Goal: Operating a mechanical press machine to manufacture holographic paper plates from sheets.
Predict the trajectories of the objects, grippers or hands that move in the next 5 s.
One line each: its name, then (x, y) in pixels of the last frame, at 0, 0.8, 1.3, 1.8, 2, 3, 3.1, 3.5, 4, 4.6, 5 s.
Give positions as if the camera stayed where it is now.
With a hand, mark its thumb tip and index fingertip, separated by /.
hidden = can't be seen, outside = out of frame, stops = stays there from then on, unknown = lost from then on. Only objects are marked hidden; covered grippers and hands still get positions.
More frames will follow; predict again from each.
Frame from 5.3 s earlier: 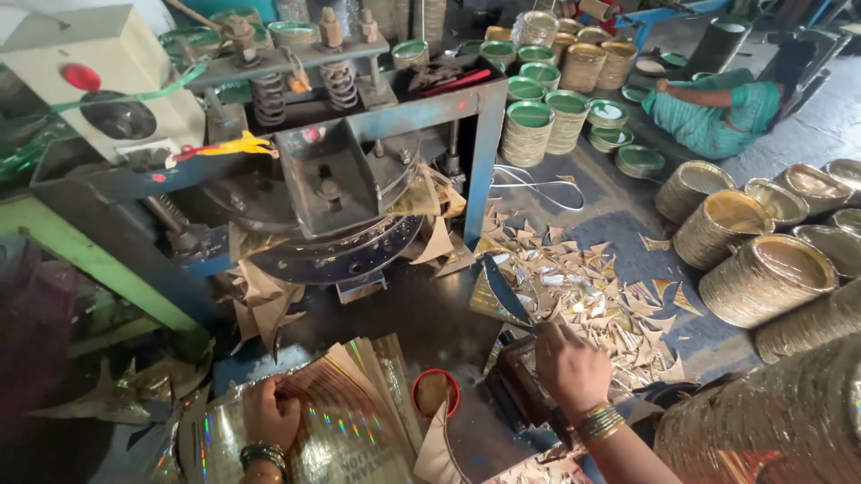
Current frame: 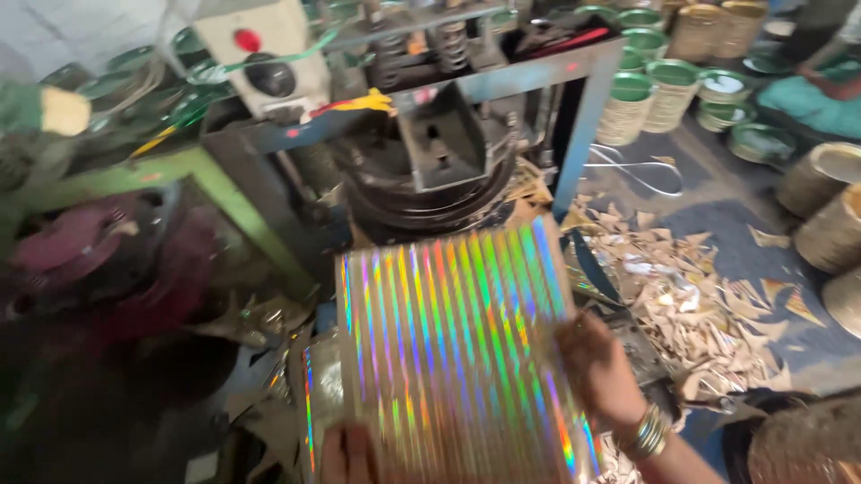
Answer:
holographic paper sheets: (457, 350) (433, 192) (511, 154) (511, 154) (511, 154) hidden hidden hidden hidden hidden hidden
press control lever: hidden hidden hidden (702, 381) (682, 382) (676, 375) stops
left hand: (353, 416)/(356, 418) (344, 186)/(339, 187) (316, 222)/(316, 223) (391, 362)/(372, 358) (399, 363)/(385, 357) (478, 375)/(476, 355) (431, 339)/(427, 329) (394, 331)/(384, 315) (380, 334)/(367, 314) (355, 345)/(355, 318) (358, 338)/(357, 334)

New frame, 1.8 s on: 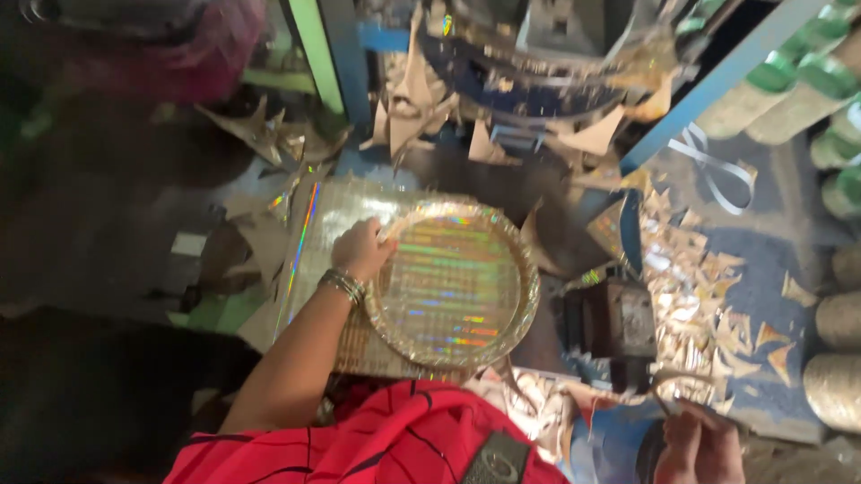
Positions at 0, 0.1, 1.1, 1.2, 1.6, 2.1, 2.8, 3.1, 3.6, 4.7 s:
press control lever: (679, 387) (666, 381) (664, 373) stops
left hand: (396, 242)/(379, 230) (407, 245)/(395, 233) (480, 290)/(486, 271) (448, 237)/(447, 225) (410, 214)/(407, 194) (396, 210)/(391, 185) (367, 211)/(377, 183) (372, 205)/(374, 200) stops
right hand: (691, 416)/(682, 412) (682, 391)/(684, 382) unknown

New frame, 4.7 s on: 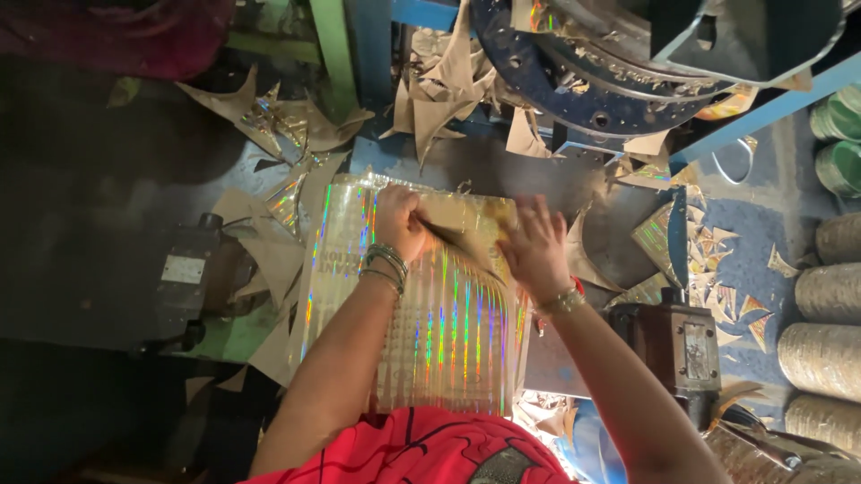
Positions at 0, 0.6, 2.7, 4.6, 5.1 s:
round holographic paper plate: hidden hidden hidden (649, 67) (663, 85)
left hand: (412, 216)/(417, 205) (413, 214)/(417, 200) (639, 263)/(663, 261) unknown
right hand: (501, 242)/(506, 220) (501, 242)/(502, 219) (699, 281)/(696, 289) (601, 144)/(591, 105) (663, 162)/(674, 146)

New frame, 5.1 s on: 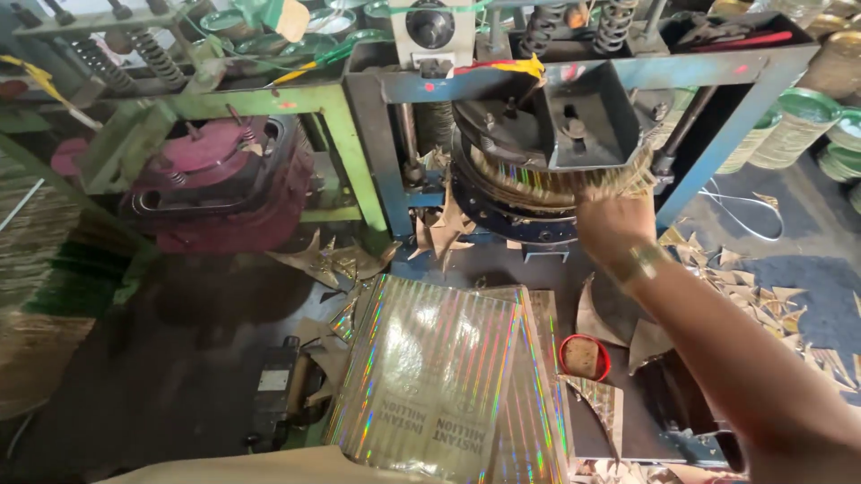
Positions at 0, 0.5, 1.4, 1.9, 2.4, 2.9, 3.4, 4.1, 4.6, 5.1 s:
holographic paper sheets: hidden (303, 415) (539, 334) (544, 301) (559, 304) (546, 207) (546, 178) (638, 154) stops
round holographic paper plate: (558, 175) (608, 386) (608, 386) (608, 386) (608, 386) (608, 386) (608, 386) (611, 394) (616, 388) outside
press control lever: hidden (784, 418) (784, 418) (784, 418) (784, 418) (777, 421) (772, 423) (784, 430) (803, 412) (803, 412)
right hand: (583, 220)/(592, 208) (541, 480)/(527, 446) (646, 362)/(639, 351) (641, 362)/(642, 353) (656, 346)/(643, 338) (747, 361)/(727, 325) (782, 430)/(769, 422) (798, 475)/(791, 464) (788, 419)/(797, 397) outside

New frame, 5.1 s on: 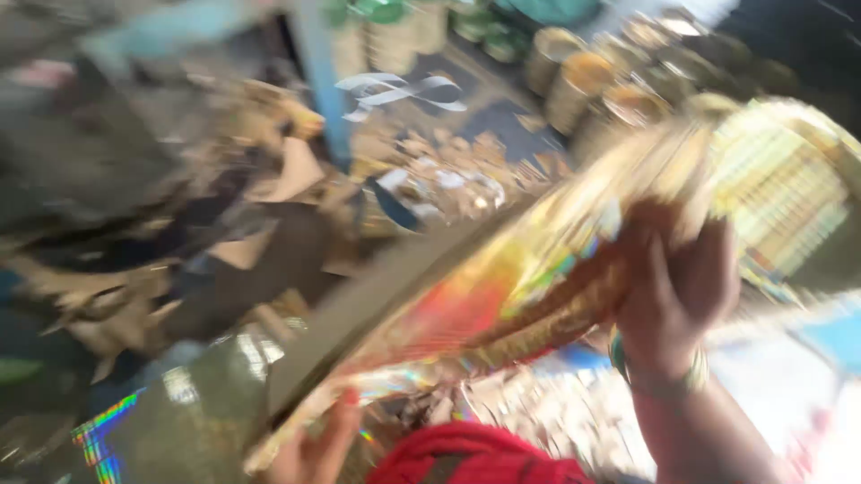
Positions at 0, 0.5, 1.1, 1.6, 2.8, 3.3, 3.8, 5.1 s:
holographic paper sheets: (188, 410) (188, 410) (188, 410) (188, 410) outside outside outside outside
round holographic paper plate: (498, 289) (821, 174) (722, 187) stops
left hand: (381, 408)/(373, 386) (458, 404)/(469, 380) (217, 398)/(200, 392) (267, 415)/(220, 406) (177, 402)/(172, 395) (173, 405)/(160, 379) (170, 400)/(163, 395) (168, 409)/(158, 384)
right hand: (641, 244)/(658, 230) outside (753, 272)/(757, 251) (581, 328)/(563, 291) (243, 364)/(237, 356) (246, 366)/(242, 354) (239, 366)/(233, 361) (257, 371)/(240, 360)

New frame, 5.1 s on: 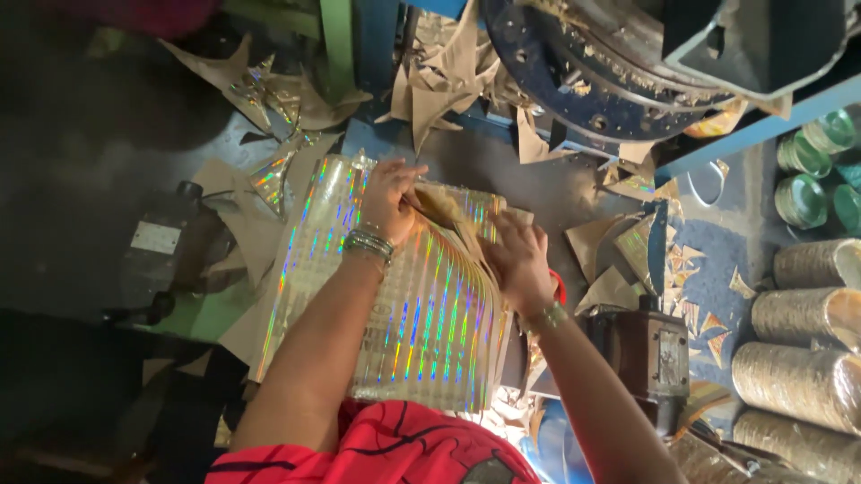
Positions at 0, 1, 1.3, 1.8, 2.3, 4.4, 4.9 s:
holographic paper sheets: (417, 296) (408, 291) (417, 273) (414, 247) (412, 264) (96, 446) outside
press control lever: (687, 409) (687, 409) (687, 409) (697, 395) (683, 357) hidden hidden
left hand: (401, 199)/(421, 178) (429, 196)/(424, 191) (419, 198)/(417, 191) (400, 199)/(410, 187) (422, 202)/(421, 179) outside outside
right hand: (487, 255)/(485, 234) (746, 446)/(751, 415) outside/(729, 468) (768, 404)/(772, 386) (738, 354)/(747, 342) (494, 394)/(461, 328) unknown

